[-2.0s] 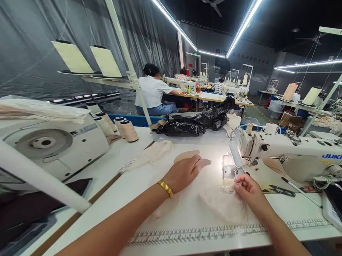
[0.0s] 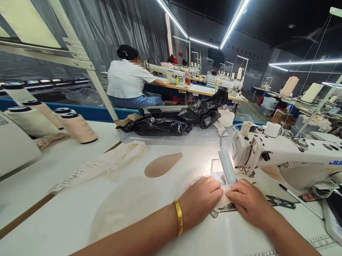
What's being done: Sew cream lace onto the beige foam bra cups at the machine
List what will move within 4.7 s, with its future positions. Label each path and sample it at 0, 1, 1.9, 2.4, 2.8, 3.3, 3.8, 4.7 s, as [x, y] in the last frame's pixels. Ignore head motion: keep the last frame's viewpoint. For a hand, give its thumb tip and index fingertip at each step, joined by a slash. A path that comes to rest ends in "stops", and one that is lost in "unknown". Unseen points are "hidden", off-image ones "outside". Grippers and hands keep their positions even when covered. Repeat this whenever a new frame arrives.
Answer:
beige teardrop foam bra cup: [215, 185] [218, 180] [214, 170] [211, 168] [211, 167] [213, 166] [219, 187] outside
sheer cream lace piece: [197, 181] [197, 179] [202, 169] [201, 168] [200, 166] [201, 166] [212, 178] [192, 247]
left hand: [215, 195]/[214, 203] [222, 196]/[215, 202] [223, 190]/[223, 188] [223, 190]/[223, 188] [222, 190]/[221, 186] [220, 185]/[224, 188] [214, 186]/[221, 188] [196, 241]/[206, 216]
right hand: [235, 198]/[225, 199] [236, 197]/[225, 198] [237, 192]/[229, 192] [236, 191]/[229, 192] [238, 193]/[228, 194] [237, 193]/[227, 192] [229, 194]/[226, 189] unknown

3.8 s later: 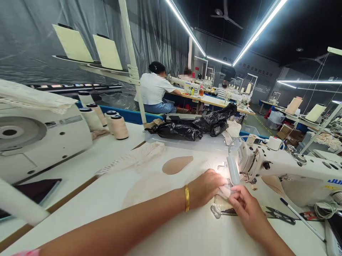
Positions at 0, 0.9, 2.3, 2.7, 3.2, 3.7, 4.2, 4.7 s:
beige teardrop foam bra cup: [224, 189] [205, 238] [232, 232] [229, 204] [232, 204] [231, 202] [228, 194] [228, 187]
sheer cream lace piece: [218, 181] [201, 230] [237, 242] [230, 231] [232, 229] [232, 227] [229, 215] [229, 210]
left hand: [219, 189]/[225, 191] [206, 224]/[213, 209] outside [217, 221]/[216, 226] [220, 220]/[220, 223] [220, 218]/[219, 223] [219, 205]/[219, 207] [218, 202]/[222, 203]

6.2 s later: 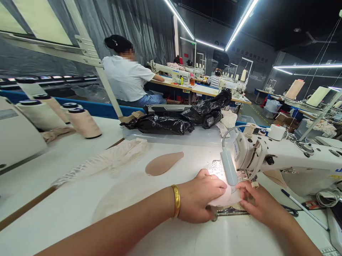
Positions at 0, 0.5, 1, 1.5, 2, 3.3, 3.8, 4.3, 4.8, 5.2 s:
beige teardrop foam bra cup: [224, 193] [226, 191] [225, 184] [224, 182] [224, 180] [222, 178] [221, 167] stops
sheer cream lace piece: [219, 174] [226, 189] [222, 180] [221, 178] [221, 176] [210, 171] [211, 164] [205, 167] stops
sheer cream lace piece: [128, 198] [128, 198] [128, 198] [128, 198] [128, 198] [128, 198] [128, 198] [128, 198] [126, 226] outside
left hand: [213, 216]/[216, 206] [214, 192]/[218, 201] [213, 189]/[220, 196] [218, 189]/[221, 195] [216, 192]/[221, 197] [224, 200]/[216, 205] [224, 189]/[219, 191] [184, 233]/[187, 222] [155, 203]/[139, 212] [179, 235]/[180, 227]
right hand: [245, 200]/[238, 197] [238, 193]/[232, 190] [238, 192]/[231, 184] [244, 184]/[239, 185] [244, 185]/[239, 186] [237, 199]/[231, 204] [238, 190]/[231, 187] [240, 195]/[234, 188] [209, 225]/[206, 202] [201, 225]/[205, 230]

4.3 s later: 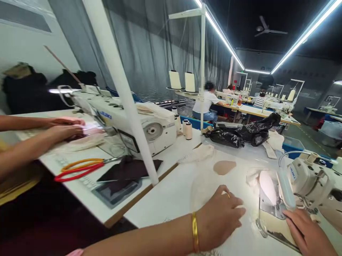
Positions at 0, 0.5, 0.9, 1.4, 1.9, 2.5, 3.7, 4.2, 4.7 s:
beige teardrop foam bra cup: [224, 167] [224, 167] [224, 167] [224, 167] [227, 164] [251, 212] [265, 206] [266, 211] [266, 208]
sheer cream lace piece: [206, 189] [213, 196] [242, 239] [244, 238] [245, 237] [244, 246] [236, 187] stops
left hand: [240, 225]/[242, 218] [227, 189]/[218, 192] [252, 214]/[245, 214] [251, 209]/[243, 210] [223, 173]/[222, 175] [243, 197]/[236, 201] [257, 210]/[255, 215] [263, 213]/[259, 216] [265, 214]/[262, 216]
right hand: [287, 222]/[280, 211] [260, 230]/[257, 208] [261, 221]/[260, 230] [265, 209]/[266, 223] [264, 204]/[264, 216] [280, 202]/[264, 211] [279, 218]/[267, 216] [287, 224]/[275, 224] [286, 224]/[273, 217]

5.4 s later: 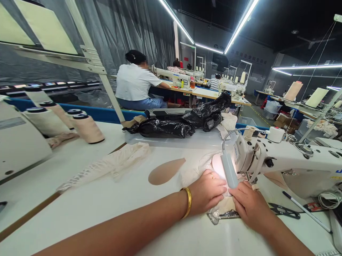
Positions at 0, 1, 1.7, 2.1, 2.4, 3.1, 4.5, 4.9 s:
beige teardrop foam bra cup: [220, 187] [220, 182] outside outside [202, 255] [226, 206] [229, 197] [226, 189]
sheer cream lace piece: [195, 174] [199, 174] [205, 251] [209, 247] [211, 245] [226, 238] [230, 218] [227, 213]
left hand: [222, 196]/[221, 196] [217, 186]/[221, 186] [200, 211]/[202, 207] [200, 208]/[203, 215] [202, 208]/[210, 214] [204, 223]/[211, 234] [210, 205]/[214, 213] [206, 199]/[210, 207]
right hand: [237, 198]/[232, 202] [238, 196]/[231, 200] [218, 255]/[226, 212] [224, 240]/[231, 206] [225, 240]/[233, 206] [237, 198]/[230, 207] [246, 197]/[233, 196] [239, 207]/[228, 214]

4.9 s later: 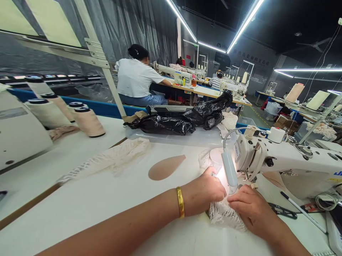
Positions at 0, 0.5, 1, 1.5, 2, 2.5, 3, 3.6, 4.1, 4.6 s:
beige teardrop foam bra cup: [225, 186] [225, 185] [223, 178] [226, 189] [225, 197] [226, 196] [227, 192] [228, 191] [228, 189] [224, 184]
sheer cream lace piece: [226, 210] [227, 207] [232, 200] [229, 200] [223, 191] [224, 192] [225, 187] [226, 186] [225, 184] [222, 181]
left hand: [205, 197]/[209, 204] [220, 195]/[214, 207] [224, 189]/[221, 199] [216, 203]/[217, 201] [213, 228]/[224, 206] [212, 197]/[221, 199] [215, 193]/[218, 199] [216, 193]/[219, 200] [217, 194]/[219, 200] [216, 206]/[217, 209]
right hand: [237, 205]/[226, 212] [244, 199]/[233, 202] [247, 192]/[237, 190] [247, 198]/[235, 188] [244, 197]/[237, 200] [243, 197]/[230, 194] [243, 196]/[229, 187] [245, 187]/[237, 184] [245, 190]/[238, 186] [241, 202]/[232, 205]

